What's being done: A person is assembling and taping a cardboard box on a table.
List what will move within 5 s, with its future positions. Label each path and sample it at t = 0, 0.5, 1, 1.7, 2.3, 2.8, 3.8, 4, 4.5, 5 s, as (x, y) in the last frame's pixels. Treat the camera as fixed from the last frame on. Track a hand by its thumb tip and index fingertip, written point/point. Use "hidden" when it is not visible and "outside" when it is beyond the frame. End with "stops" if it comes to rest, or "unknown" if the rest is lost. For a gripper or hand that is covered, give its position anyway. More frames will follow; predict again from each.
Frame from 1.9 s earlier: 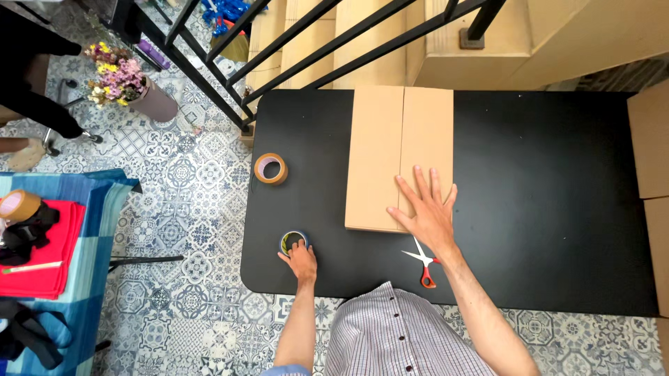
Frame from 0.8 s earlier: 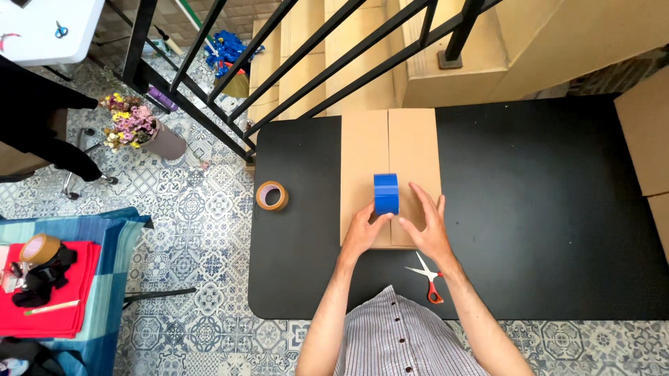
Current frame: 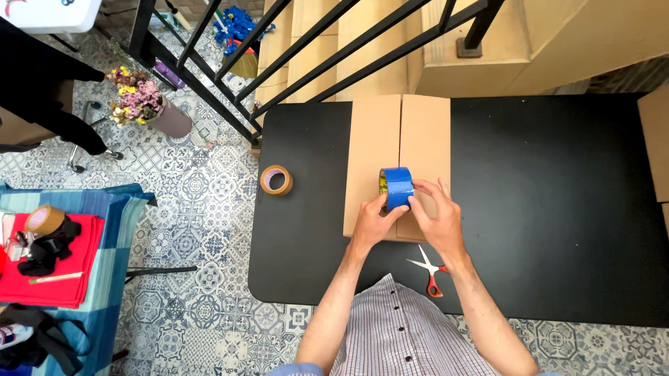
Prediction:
left hand: (406, 209)/(399, 202) (405, 205)/(406, 192) (405, 208)/(405, 192) (412, 213)/(409, 212) (414, 209)/(410, 212) (413, 211)/(412, 209) (416, 212)/(413, 211) stops
right hand: (409, 199)/(413, 184) (411, 198)/(410, 185) (411, 200)/(411, 189) (400, 199)/(398, 190) (401, 198)/(402, 190) (402, 199)/(400, 191) (405, 196)/(401, 192) stops

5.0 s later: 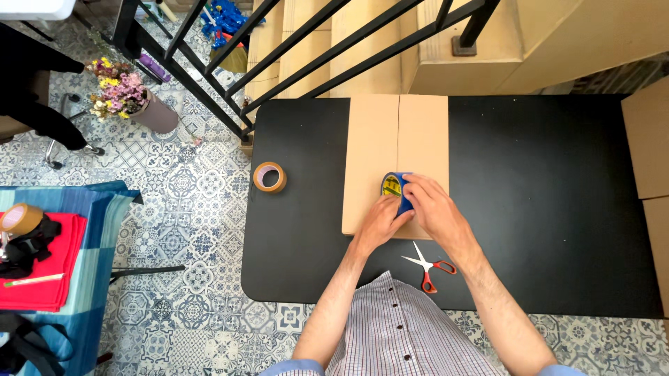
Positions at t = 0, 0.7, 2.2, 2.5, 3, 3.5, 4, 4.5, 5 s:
left hand: (415, 213)/(410, 212) (414, 211)/(411, 210) (418, 212)/(410, 212) (417, 211)/(410, 212) (418, 212)/(410, 212) (416, 211)/(409, 214) (414, 207)/(409, 212) (412, 205)/(413, 197) (417, 202)/(412, 185)

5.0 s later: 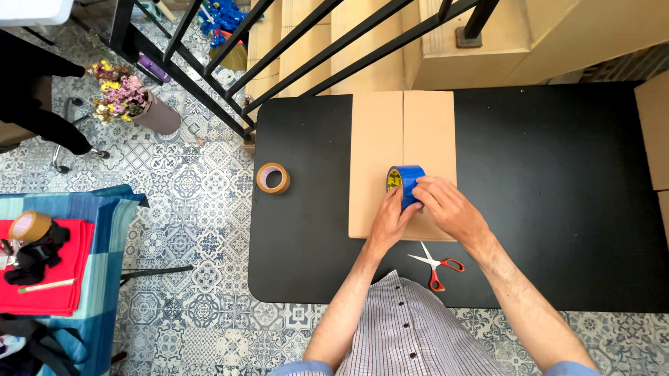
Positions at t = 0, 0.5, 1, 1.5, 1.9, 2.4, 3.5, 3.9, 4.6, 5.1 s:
blue tape roll: (406, 186) (406, 185) (397, 179) (401, 179) (397, 172) (385, 173) (407, 164) (398, 155) (408, 155) (404, 145)
left hand: (422, 204)/(417, 185) (421, 212)/(419, 189) (412, 205)/(407, 194) (411, 206)/(412, 193) (404, 200)/(404, 189) (402, 201)/(397, 179) (411, 193)/(406, 178) (399, 181)/(398, 160) (409, 189)/(411, 180) (415, 174)/(403, 176)
right hand: (422, 194)/(411, 187) (418, 198)/(415, 191) (420, 203)/(411, 201) (427, 193)/(416, 185) (420, 202)/(411, 202) (421, 201)/(407, 204) (432, 184)/(426, 182) (419, 196)/(412, 198) (431, 187)/(428, 194) (429, 158)/(429, 162)

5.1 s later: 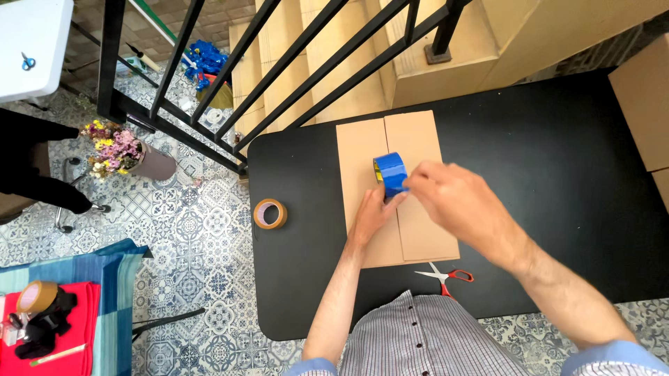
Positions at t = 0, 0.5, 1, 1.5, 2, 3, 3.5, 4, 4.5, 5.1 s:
blue tape roll: (390, 173) (388, 161) (402, 178) (397, 171) (395, 168) (400, 180) (397, 179) (393, 178) (399, 186) (406, 224)
left hand: (406, 198)/(395, 200) (399, 183)/(396, 190) (406, 187)/(412, 181) (398, 165)/(410, 175) (396, 161)/(407, 170) (410, 187)/(414, 199) (405, 185)/(411, 198) (411, 228)/(383, 196) (410, 269)/(410, 235) (412, 261)/(404, 235)
right hand: (415, 187)/(415, 191) (413, 176)/(417, 188) (395, 80)/(394, 76) (380, 98)/(373, 94) (376, 112)/(372, 111) (385, 95)/(381, 124) (399, 100)/(393, 126) (403, 184)/(390, 182) (390, 209)/(392, 196) (397, 235)/(398, 225)

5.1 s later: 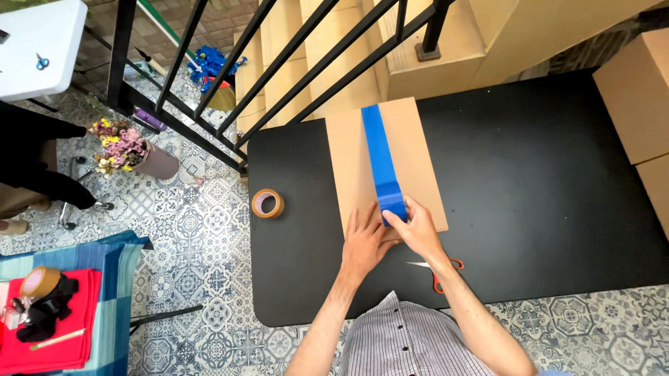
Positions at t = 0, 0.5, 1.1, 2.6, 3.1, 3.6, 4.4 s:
blue tape roll: (392, 204) (400, 224) (401, 255) (405, 279) (405, 280) (400, 275) (398, 262)
left hand: (399, 242)/(392, 217) (392, 244)/(391, 217) (387, 242)/(388, 215) (388, 240)/(385, 204) (376, 230)/(376, 201) (402, 235)/(375, 198) (408, 241)/(375, 198)
right hand: (383, 214)/(385, 205) (391, 228)/(393, 228) (394, 267)/(396, 259) (399, 287)/(398, 285) (399, 288)/(398, 287) (395, 284)/(393, 279) (434, 278)/(440, 263)

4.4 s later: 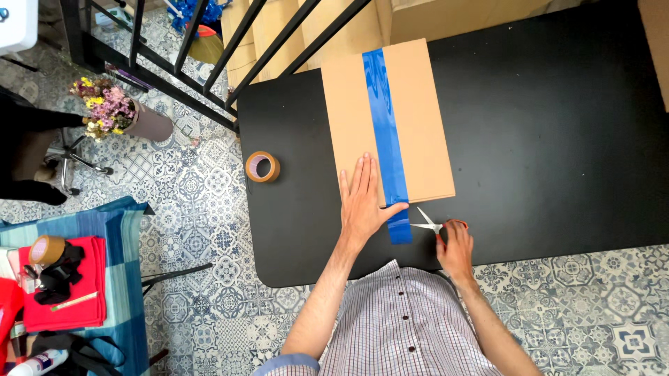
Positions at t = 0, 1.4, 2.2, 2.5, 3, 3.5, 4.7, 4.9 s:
blue tape roll: (399, 228) (400, 234) (399, 240) (399, 242) (363, 243) (302, 236) stops
red-handled scissors: (436, 227) (459, 233) (436, 225) (437, 225) (445, 227) (448, 232) (460, 230) (460, 230)
left hand: (410, 206)/(375, 159) (410, 246)/(410, 246) (409, 250)/(411, 251) (408, 253)/(411, 254) (376, 260)/(374, 262) (318, 237)/(313, 238) (394, 213)/(394, 213) (392, 213)/(391, 215)
right hand: (438, 238)/(445, 223) (468, 262)/(466, 236) (451, 245)/(452, 233) (457, 238)/(450, 234) (458, 247)/(460, 228) (456, 253)/(463, 228) (407, 211)/(406, 213) (407, 212)/(406, 215)

